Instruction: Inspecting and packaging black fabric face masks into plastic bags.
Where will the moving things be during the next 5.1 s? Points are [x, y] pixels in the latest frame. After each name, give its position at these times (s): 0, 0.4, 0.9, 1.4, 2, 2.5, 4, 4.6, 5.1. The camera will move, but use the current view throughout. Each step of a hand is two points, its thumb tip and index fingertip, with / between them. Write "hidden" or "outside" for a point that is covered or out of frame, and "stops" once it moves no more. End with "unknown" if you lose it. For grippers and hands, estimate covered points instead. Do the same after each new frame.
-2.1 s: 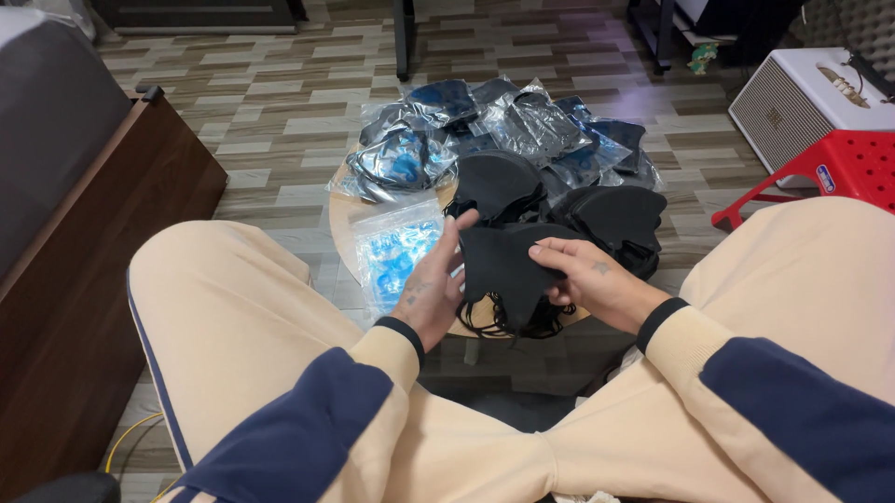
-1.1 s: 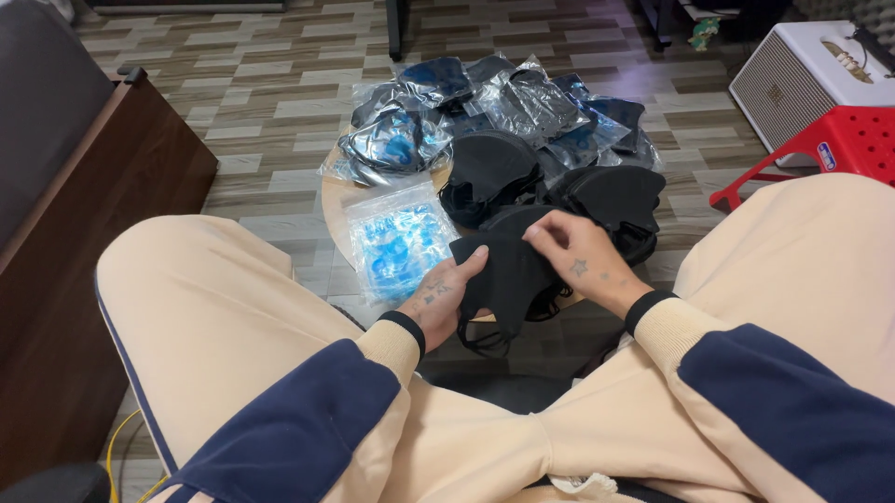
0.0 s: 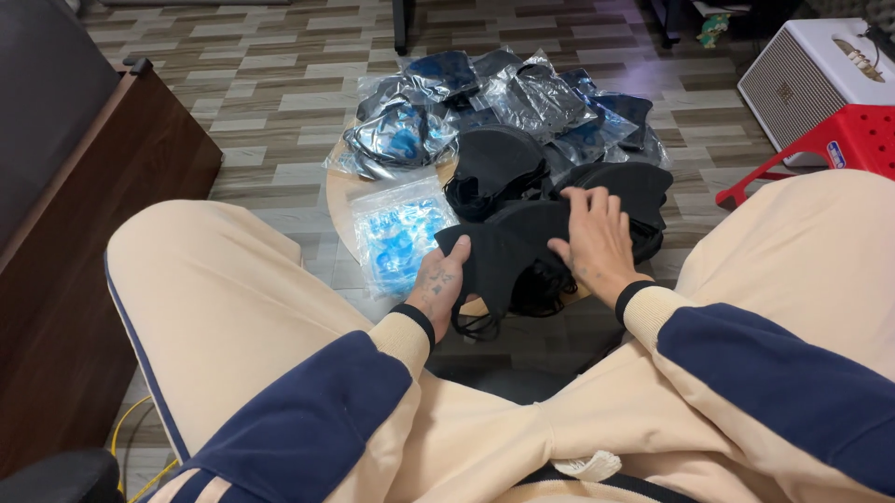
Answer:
stack of black face masks: [487, 265] [486, 260] [479, 255] [505, 263] [514, 248] [510, 268] [472, 256] [500, 266] [512, 261]
black face mask: [534, 228] [543, 223] [516, 254] [511, 258] hidden hidden hidden hidden hidden
black face mask: hidden hidden hidden hidden hidden hidden [570, 228] [509, 259] hidden
left hand: [473, 227]/[468, 246] [470, 225]/[466, 242] [479, 229]/[474, 247] [477, 208]/[494, 229] [460, 195]/[483, 189] [498, 225]/[504, 241] [451, 223]/[452, 236] [484, 215]/[485, 232] [480, 203]/[498, 214]
right hand: [555, 243]/[568, 197] [577, 205]/[582, 199] [551, 231]/[546, 224] [534, 244]/[540, 237] [536, 228]/[523, 242] [526, 236]/[522, 244] [600, 201]/[598, 202] [536, 245]/[541, 241] [536, 233]/[527, 247]

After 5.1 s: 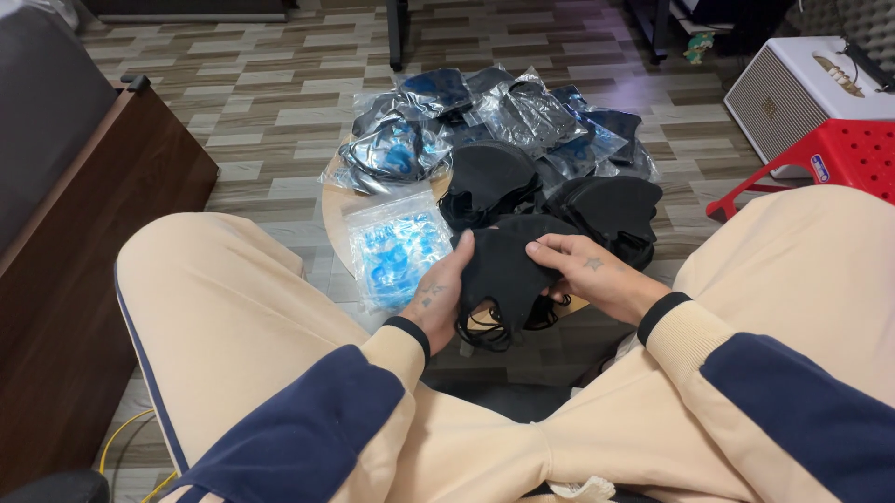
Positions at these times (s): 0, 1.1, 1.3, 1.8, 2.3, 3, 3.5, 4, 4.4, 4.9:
stack of black face masks: [506, 275] [478, 274] [480, 274] [480, 274] [466, 267] [498, 275] [502, 265] [507, 271] [479, 269] [483, 267]
black face mask: hidden [528, 238] [528, 238] [534, 239] [526, 264] [503, 270] hidden hidden hidden hidden
left hand: [473, 219]/[491, 228] [454, 252]/[454, 269] [455, 253]/[454, 269] [458, 248]/[455, 263] [451, 242]/[447, 258] [459, 213]/[475, 244] [451, 212]/[475, 207] [481, 223]/[500, 237] [460, 245]/[454, 262] [463, 246]/[458, 261]
right hand: [529, 247]/[521, 260] [544, 255]/[558, 223] [548, 258]/[564, 221] [564, 233]/[568, 223] [550, 234]/[542, 230] [529, 254]/[533, 252] [524, 243]/[515, 256] [525, 240]/[516, 254] [544, 243]/[544, 232] [546, 259]/[558, 220]

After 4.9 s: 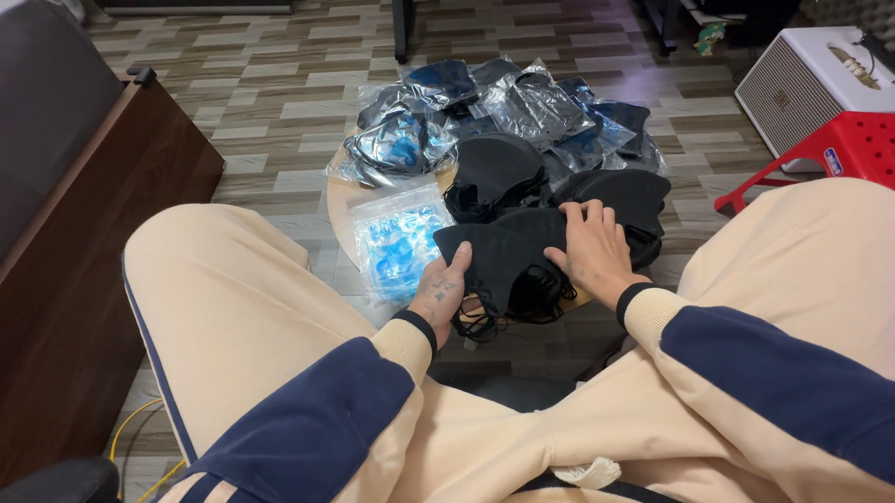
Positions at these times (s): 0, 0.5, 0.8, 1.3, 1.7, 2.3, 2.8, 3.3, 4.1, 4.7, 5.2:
stack of black face masks: [488, 261] [488, 261] [477, 258] [494, 263] [504, 267] [511, 252] [509, 268] [488, 258] [483, 255] [493, 262] [512, 268]
black face mask: [534, 231] [538, 232] [564, 227] [504, 253] [508, 261] hidden hidden hidden hidden hidden hidden
black face mask: hidden hidden hidden hidden hidden hidden hidden [536, 226] [558, 223] [503, 251] [513, 264]
left hand: [468, 239]/[463, 255] [467, 240]/[460, 254] [448, 245]/[442, 257] [491, 229]/[488, 246] [479, 206]/[496, 239] [457, 203]/[479, 196] [498, 231]/[509, 247] [468, 236]/[471, 252] [461, 236]/[460, 249] [488, 225]/[482, 237] [480, 216]/[487, 240]
right hand: [552, 253]/[565, 215] [570, 229]/[574, 219] [604, 202]/[599, 200] [538, 242]/[545, 238] [534, 247]/[541, 243] [535, 229]/[524, 250] [528, 238]/[524, 254] [547, 247]/[558, 210] [589, 206]/[585, 190] [533, 238]/[542, 234] [533, 237]/[544, 227]

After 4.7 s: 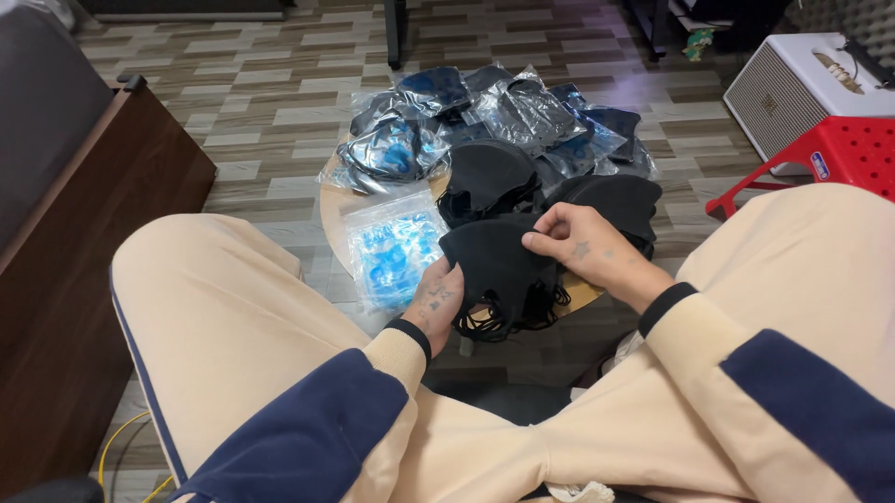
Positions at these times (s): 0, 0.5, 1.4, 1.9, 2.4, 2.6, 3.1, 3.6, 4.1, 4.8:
stack of black face masks: [487, 268] [506, 274] [505, 272] [485, 268] [488, 272] [488, 271] [466, 262] [487, 274] [498, 271] [505, 261]
black face mask: hidden hidden hidden [525, 233] [525, 233] [530, 232] [551, 242] [494, 266] [502, 265] hidden
left hand: [481, 232]/[475, 243] [472, 223]/[480, 246] [488, 234]/[500, 249] [463, 247]/[459, 262] [462, 250]/[459, 263] [461, 250]/[455, 263] [444, 243]/[438, 256] [480, 236]/[470, 247] [466, 214]/[473, 243] [447, 211]/[483, 206]
right hand: [526, 243]/[535, 239] [527, 242]/[537, 233] [517, 232]/[515, 256] [541, 249]/[548, 219] [547, 247]/[561, 217] [554, 239]/[564, 224] [583, 212]/[577, 216] [523, 251]/[526, 246] [525, 252]/[533, 249] [524, 237]/[508, 247]

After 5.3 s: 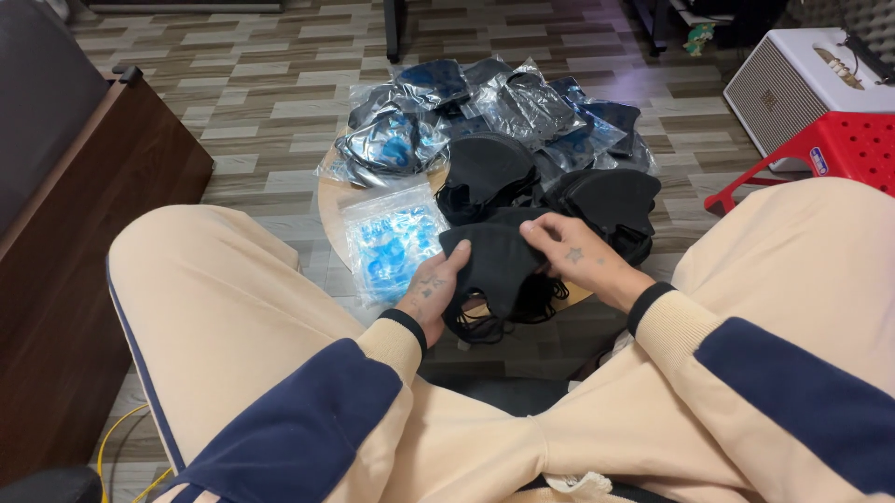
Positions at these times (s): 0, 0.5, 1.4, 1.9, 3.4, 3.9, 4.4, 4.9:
stack of black face masks: [494, 261] [483, 263] [460, 250] [484, 263] [497, 268] [476, 263] [467, 259] [478, 268]
black face mask: hidden [522, 226] [553, 219] [496, 254] hidden hidden hidden hidden
black face mask: hidden hidden hidden hidden hidden [521, 227] [538, 227] [486, 258]
left hand: [469, 237]/[465, 250] [454, 239]/[441, 253] [432, 231]/[420, 243] [471, 221]/[463, 235] [478, 237]/[476, 252] [449, 241]/[436, 254] [441, 236]/[426, 250] [460, 227]/[443, 239]
right hand: [523, 225]/[523, 235] [539, 254]/[549, 212] [593, 197]/[590, 196] [532, 239]/[537, 237] [518, 231]/[518, 244] [537, 250]/[549, 209] [571, 205]/[570, 197] [523, 243]/[526, 242]

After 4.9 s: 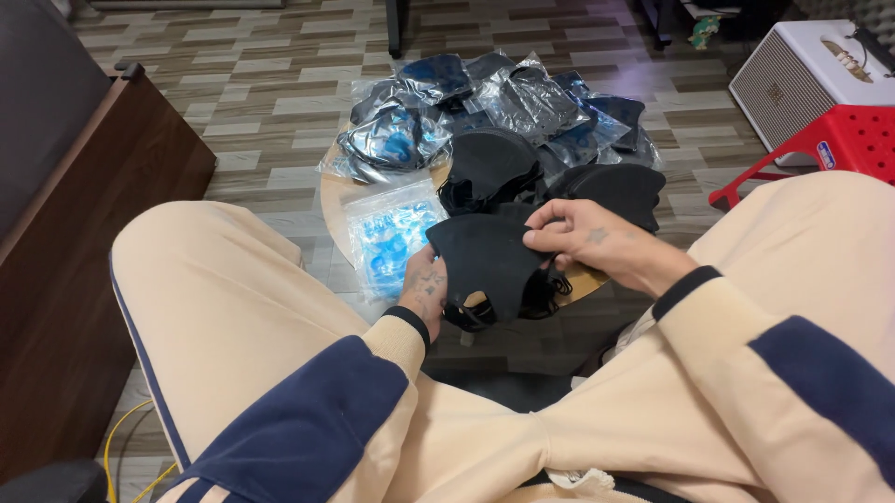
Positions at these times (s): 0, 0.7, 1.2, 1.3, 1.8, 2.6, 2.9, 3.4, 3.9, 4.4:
stack of black face masks: [481, 263] [499, 259] [506, 248] [506, 251] [502, 263] [481, 262] [482, 262] [476, 257] [483, 267] [498, 270]
black face mask: hidden hidden hidden hidden hidden [519, 220] [526, 227] [570, 214] [501, 252] [501, 265]
left hand: [463, 221]/[446, 234] [471, 207]/[466, 232] [449, 197]/[478, 196] [454, 204]/[483, 200] [491, 231]/[496, 246] [461, 241]/[444, 256] [458, 247]/[437, 260] [456, 242]/[434, 253] [475, 229]/[458, 242] [485, 217]/[478, 244]
right hand: [527, 238]/[530, 237] [531, 237]/[541, 235] [530, 224]/[519, 244] [527, 225]/[515, 245] [509, 219]/[511, 244] [538, 241]/[548, 206] [548, 225]/[552, 214] [603, 195]/[600, 191] [524, 232]/[516, 230] [517, 246]/[524, 239]

